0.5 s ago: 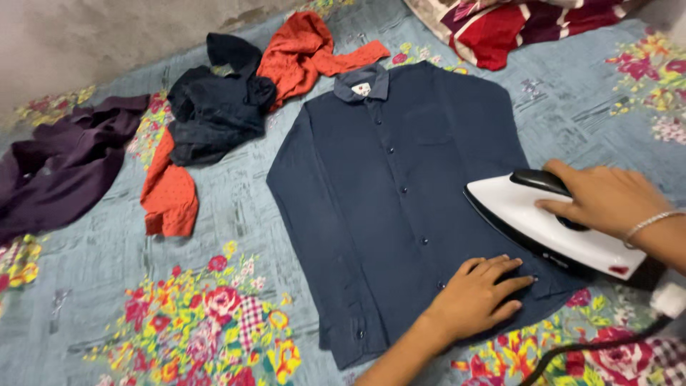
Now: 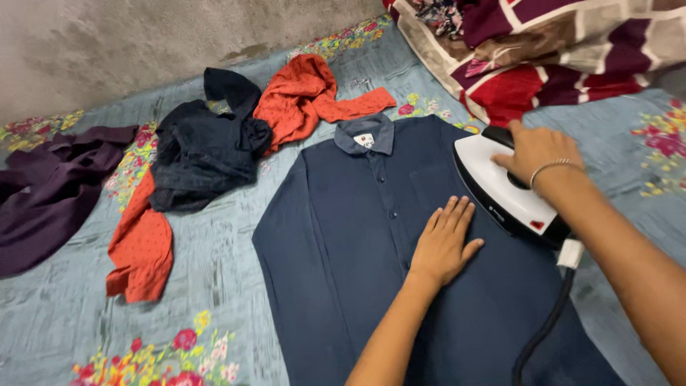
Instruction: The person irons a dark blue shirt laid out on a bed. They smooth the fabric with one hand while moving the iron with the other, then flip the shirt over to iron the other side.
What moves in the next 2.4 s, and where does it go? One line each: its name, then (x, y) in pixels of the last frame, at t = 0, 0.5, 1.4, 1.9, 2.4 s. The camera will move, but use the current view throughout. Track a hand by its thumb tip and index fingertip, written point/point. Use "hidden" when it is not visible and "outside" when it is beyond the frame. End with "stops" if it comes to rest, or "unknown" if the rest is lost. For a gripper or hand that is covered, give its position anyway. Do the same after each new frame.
white and black electric iron: (508, 184) (476, 164) (517, 190) (538, 225) (603, 304)
left hand: (486, 241)/(472, 202) (472, 238)/(459, 202) (476, 241)/(472, 206) (474, 254)/(471, 217) outside/(576, 364)
right hand: (495, 159)/(515, 134) (464, 138)/(481, 114) (511, 160)/(539, 141) (537, 195)/(568, 176) (590, 274)/(619, 242)

